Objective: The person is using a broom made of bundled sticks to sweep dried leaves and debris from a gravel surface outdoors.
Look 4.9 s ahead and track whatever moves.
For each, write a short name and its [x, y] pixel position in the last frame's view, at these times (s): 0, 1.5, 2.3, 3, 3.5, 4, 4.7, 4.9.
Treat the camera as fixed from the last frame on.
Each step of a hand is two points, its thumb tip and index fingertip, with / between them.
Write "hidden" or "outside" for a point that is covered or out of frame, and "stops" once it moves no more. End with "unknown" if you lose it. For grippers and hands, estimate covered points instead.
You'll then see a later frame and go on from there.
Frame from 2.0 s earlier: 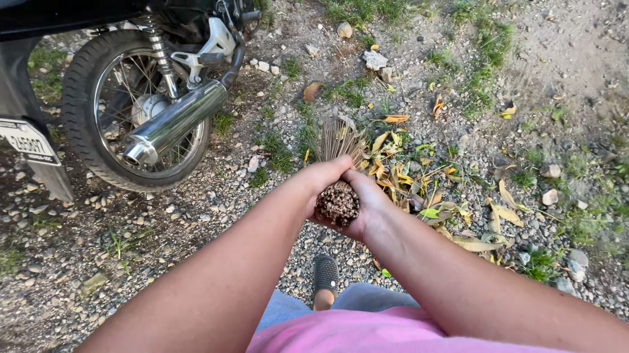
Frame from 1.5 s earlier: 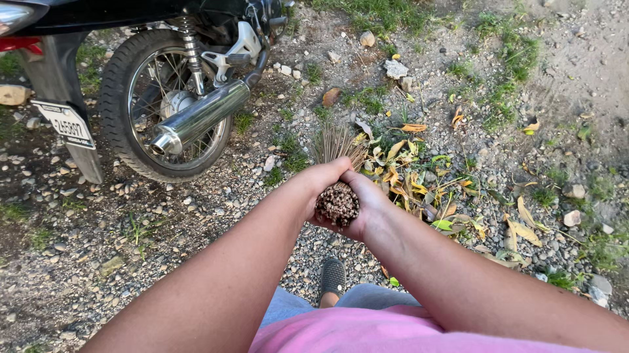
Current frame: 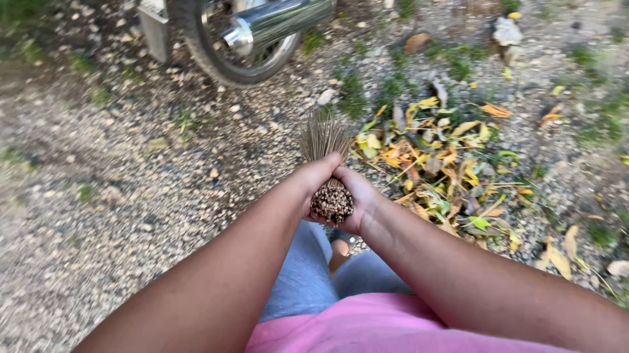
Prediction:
stick broom with black band: [328, 157] [395, 144] [454, 52] [475, 92] [467, 107] [452, 97] [408, 108] [414, 100]
left hand: [341, 156]/[351, 178] [323, 139]/[325, 148] [427, 41]/[422, 20] [491, 41]/outside [454, 30]/outside [472, 40]/outside [404, 38]/outside [435, 37]/outside
right hand: [330, 166]/[305, 173] [387, 148]/[385, 161] [463, 143]/[440, 129] outside/[543, 27] [557, 135]/[547, 138] [536, 35]/[508, 61] [513, 120]/[512, 126] [502, 56]/[502, 77]

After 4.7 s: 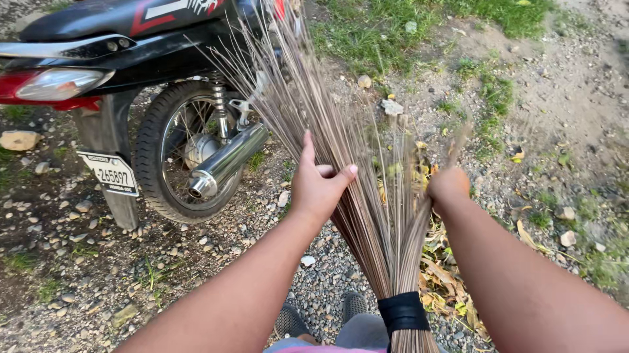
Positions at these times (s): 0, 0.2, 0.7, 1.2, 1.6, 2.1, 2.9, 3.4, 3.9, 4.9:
stick broom with black band: [369, 201] [371, 194] [359, 188] [361, 189] [367, 192] [359, 188] [366, 183] [365, 183] [361, 193] [360, 240]
left hand: [356, 170]/[302, 133] [372, 162]/[320, 122] [351, 153]/[309, 123] [351, 150]/[313, 116] [346, 158]/[305, 127] [338, 156]/[297, 130] [348, 150]/[307, 125] [344, 156]/[306, 129] [339, 166]/[302, 137] [361, 208]/[324, 189]
right hand: [436, 179]/[437, 182] [407, 146]/[413, 157] [378, 126]/[391, 129] [380, 138]/[387, 131] [403, 140]/[413, 137] [383, 133]/[395, 124] [393, 124]/[407, 119] [392, 127]/[407, 118] [389, 136]/[407, 124] [400, 286]/[395, 307]

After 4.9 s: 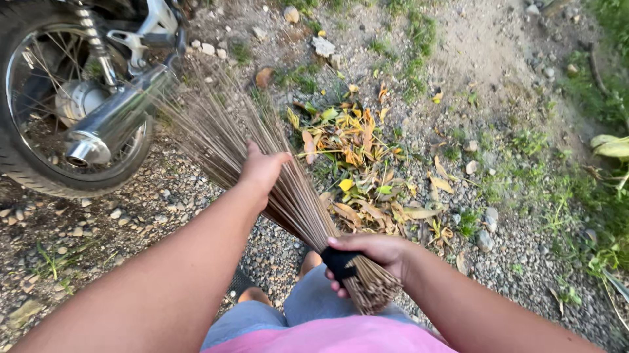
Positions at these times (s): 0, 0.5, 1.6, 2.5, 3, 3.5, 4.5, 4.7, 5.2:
stick broom with black band: [287, 196] [270, 215] [355, 112] [257, 83] [303, 60] [332, 5] outside [372, 11] [369, 36]
pile of dried leaves: [354, 162] [354, 162] [395, 111] [362, 54] [362, 54] outside outside outside outside
left hand: [287, 160]/[244, 142] [264, 204]/[241, 197] [302, 128]/[296, 144] [261, 84]/[269, 101] [323, 64]/[324, 74] [322, 7]/[327, 26] outside outside [350, 24]/[345, 37]
right hand: [329, 238]/[326, 259] [284, 222]/[286, 234] [369, 109]/[363, 121] [246, 99]/[238, 100] [312, 69]/[305, 70] [316, 15]/[314, 22] outside [385, 9]/[377, 26] [377, 34]/[367, 50]

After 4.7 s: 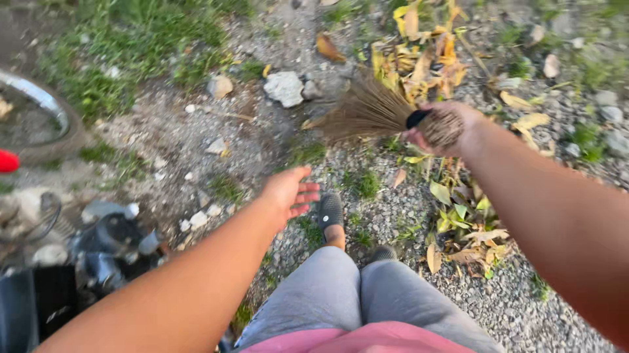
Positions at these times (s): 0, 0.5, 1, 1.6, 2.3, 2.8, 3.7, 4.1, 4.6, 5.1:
stick broom with black band: [385, 113] [439, 199] [530, 278] [525, 276] [580, 279] [564, 282] [579, 300] [580, 282] [609, 228] outside
pile of dried leaves: [437, 83] [506, 118] [621, 171] [628, 200] outside outside outside outside outside outside
left hand: [306, 171]/[311, 175] [394, 193]/[391, 201] [504, 279]/[481, 281] [537, 323]/[507, 314] [587, 322]/[552, 311] [555, 283]/[537, 282] [569, 322]/[548, 321] [564, 308]/[535, 297] [605, 243]/[584, 251] outside
right hand: [412, 111]/[405, 124] [460, 207]/[449, 218] [544, 345]/[512, 335] [516, 321]/[493, 318] [568, 321]/[548, 312] [571, 294]/[554, 287] [568, 316]/[558, 307] [571, 312]/[555, 295] [595, 239]/[575, 233] outside

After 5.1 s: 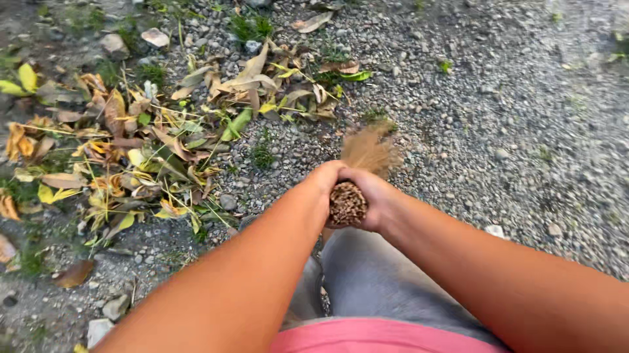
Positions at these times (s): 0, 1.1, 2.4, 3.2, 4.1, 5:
stick broom with black band: [362, 167] [345, 61] outside outside outside outside
pile of dried leaves: [138, 147] [164, 75] outside outside outside outside
left hand: [348, 166]/[353, 176] [377, 92]/[377, 109] [277, 11]/[287, 30] outside outside outside
right hand: [334, 172]/[320, 186] [376, 105]/[366, 120] [269, 8]/[263, 29] outside outside outside

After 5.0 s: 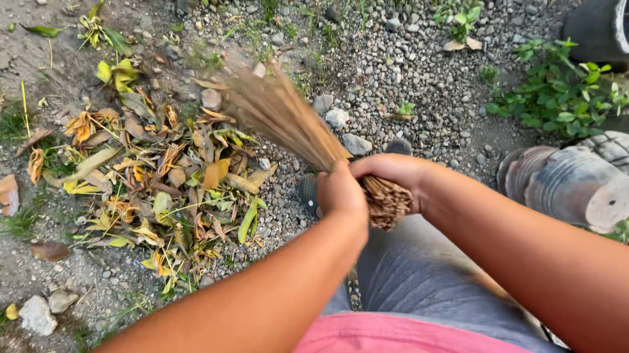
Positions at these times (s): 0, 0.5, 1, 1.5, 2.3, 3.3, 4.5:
stick broom with black band: [310, 137] [408, 99] [404, 64] [585, 25] [537, 6] outside outside
pile of dried leaves: [157, 176] [165, 164] stops
left hand: [343, 163]/[343, 166] [453, 122]/[447, 134] [459, 86]/[446, 104] [491, 67]/[483, 80] outside/[493, 20] outside outside
right hand: [347, 174]/[339, 188] [446, 138]/[433, 153] [467, 97]/[458, 114] [554, 50]/[547, 61] [559, 40]/[558, 52] outside outside

